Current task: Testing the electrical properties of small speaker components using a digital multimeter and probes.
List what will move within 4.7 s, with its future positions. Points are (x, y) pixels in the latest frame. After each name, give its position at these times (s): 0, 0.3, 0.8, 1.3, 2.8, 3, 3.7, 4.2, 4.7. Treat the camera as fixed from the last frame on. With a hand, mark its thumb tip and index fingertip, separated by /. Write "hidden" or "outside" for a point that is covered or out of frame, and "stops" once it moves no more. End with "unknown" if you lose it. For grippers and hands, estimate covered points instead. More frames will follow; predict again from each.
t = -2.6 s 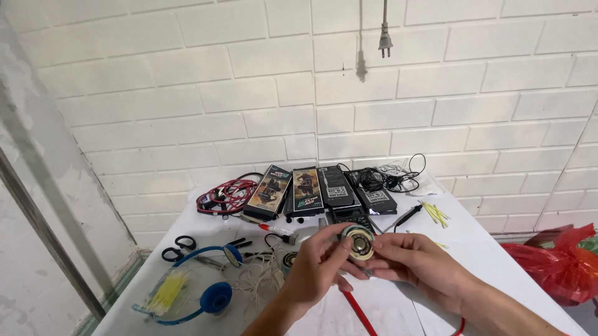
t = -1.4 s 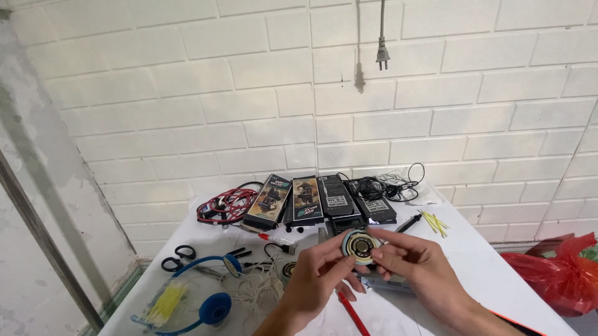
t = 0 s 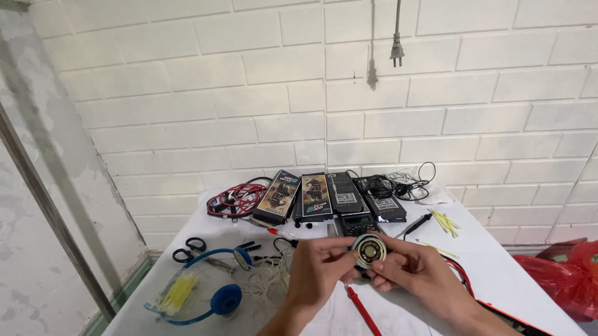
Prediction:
left hand: (359, 254)/(359, 237) (368, 257)/(362, 223) (366, 259)/(365, 227) (361, 264)/(369, 238) (366, 262)/(357, 233) (363, 262)/(355, 231) (363, 264)/(358, 234) (369, 256)/(368, 256) (358, 258)/(361, 262)
right hand: (377, 266)/(367, 233) (381, 256)/(372, 256) (372, 268)/(370, 258) (378, 266)/(367, 261) (373, 258)/(368, 243) (374, 259)/(368, 242) (374, 258)/(368, 242) (383, 252)/(368, 237) (383, 250)/(369, 252)

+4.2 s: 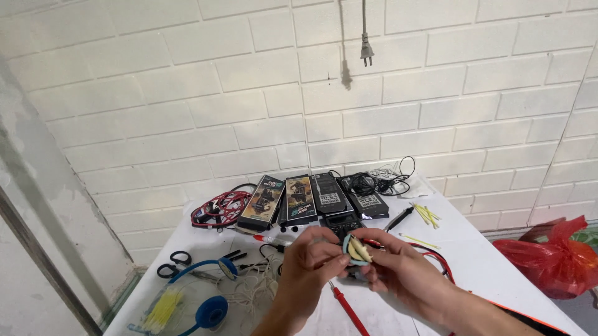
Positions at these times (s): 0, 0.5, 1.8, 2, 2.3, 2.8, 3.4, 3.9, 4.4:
small round speaker with light blue foam cover: (356, 250) (353, 251) (367, 245) (363, 246) (364, 255) (365, 251) (362, 259) (359, 254) (357, 257)
left hand: (350, 256)/(349, 255) (341, 258)/(343, 262) (356, 256)/(355, 232) (350, 255)/(352, 233) (350, 258)/(357, 243) (349, 249)/(350, 250) (348, 261)/(350, 255) (348, 259)/(347, 267) (342, 259)/(339, 263)
right hand: (365, 250)/(350, 236) (365, 247)/(351, 251) (358, 264)/(377, 237) (352, 266)/(368, 238) (351, 276)/(348, 237) (363, 252)/(354, 234) (360, 260)/(346, 250) (356, 254)/(347, 244) (353, 259)/(350, 247)

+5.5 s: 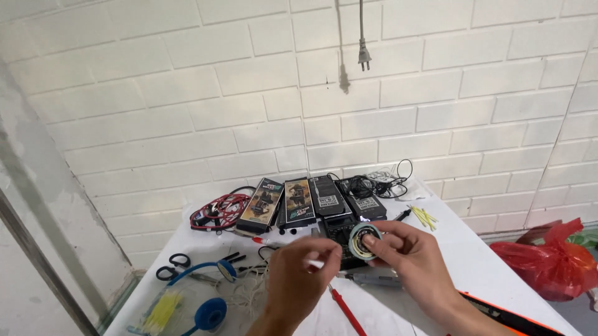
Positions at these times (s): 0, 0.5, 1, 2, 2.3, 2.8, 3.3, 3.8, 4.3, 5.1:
small round speaker with light blue foam cover: (364, 241) (361, 247) (361, 249) (361, 253) (359, 254) (362, 244) (359, 246) (355, 251) (363, 242) (361, 239)
left hand: (340, 251)/(343, 249) (349, 260)/(350, 257) (344, 263)/(345, 265) (347, 265)/(346, 268) (342, 263)/(334, 279) (348, 254)/(347, 251) (344, 251)/(347, 255) (341, 260)/(340, 276) (354, 258)/(355, 262) (344, 256)/(339, 246)
right hand: (368, 240)/(368, 228) (365, 243)/(363, 235) (361, 246)/(361, 237) (359, 254)/(360, 244) (362, 257)/(361, 248) (364, 246)/(369, 237) (363, 245)/(369, 243) (359, 257)/(370, 252) (368, 242)/(381, 245) (365, 240)/(376, 242)

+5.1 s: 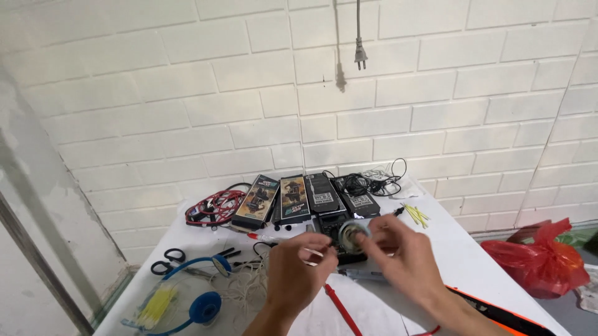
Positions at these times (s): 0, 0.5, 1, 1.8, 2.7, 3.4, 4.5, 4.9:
small round speaker with light blue foam cover: (353, 236) (350, 255) (343, 263) (315, 227) (327, 237) (325, 233) (328, 237) (323, 229)
small brush with light blue handle: (366, 275) (366, 275) (365, 273) (363, 271) (361, 245) (358, 251) (365, 249) (351, 257)
left hand: (336, 252)/(332, 242) (332, 258)/(337, 257) (357, 280)/(343, 244) (319, 231)/(323, 221) (321, 244)/(331, 219) (319, 243)/(328, 211) (322, 246)/(335, 227) (316, 236)/(327, 214)
right hand: (358, 237)/(368, 239) (354, 247)/(363, 256) (344, 254)/(352, 259) (369, 287)/(363, 269) (357, 252)/(345, 220) (353, 257)/(345, 232) (361, 254)/(357, 234) (352, 261)/(347, 243)

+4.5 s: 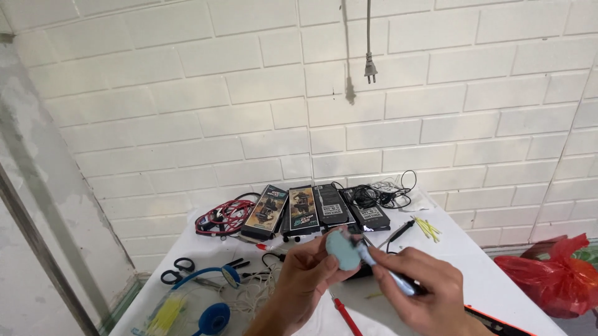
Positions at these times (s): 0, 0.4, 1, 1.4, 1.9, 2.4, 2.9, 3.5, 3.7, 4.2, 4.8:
small round speaker with light blue foam cover: (342, 251) (336, 243) (327, 233) (323, 235) (322, 236) (320, 234) (331, 241) (334, 243) (331, 242) (344, 247) (345, 257)
small brush with light blue handle: (384, 267) (371, 275) (378, 260) (376, 263) (379, 264) (380, 271) (380, 267) (384, 264) (381, 267) (382, 263) (389, 278)
left hand: (336, 260)/(349, 241) (330, 250)/(340, 228) (319, 238)/(325, 227) (322, 239)/(329, 220) (324, 241)/(337, 227) (318, 238)/(322, 219) (335, 247)/(343, 235) (343, 255)/(337, 225) (343, 259)/(327, 217) (353, 270)/(334, 216) (351, 281)/(348, 243)
right hand: (376, 270)/(372, 250) (367, 278)/(362, 258) (376, 265)/(373, 246) (372, 267)/(368, 249) (377, 266)/(374, 248) (377, 271)/(372, 254) (377, 269)/(371, 250) (379, 266)/(376, 246) (376, 267)/(370, 249) (376, 264)/(371, 244) (383, 280)/(373, 259)

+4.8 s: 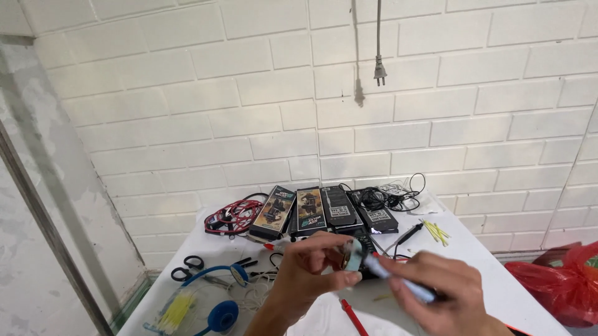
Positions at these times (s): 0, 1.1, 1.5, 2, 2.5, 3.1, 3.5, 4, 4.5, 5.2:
small round speaker with light blue foam cover: (352, 256) (358, 262) (355, 257) (347, 251) (345, 248) (331, 235) (340, 244) (348, 253) (349, 255) (349, 261)
left hand: (358, 280)/(355, 243) (362, 282)/(360, 256) (360, 277)/(359, 250) (355, 266)/(352, 237) (347, 268)/(312, 276) (337, 252)/(328, 213) (345, 261)/(341, 221) (349, 272)/(352, 234) (352, 278)/(352, 234) (352, 275)/(355, 240)

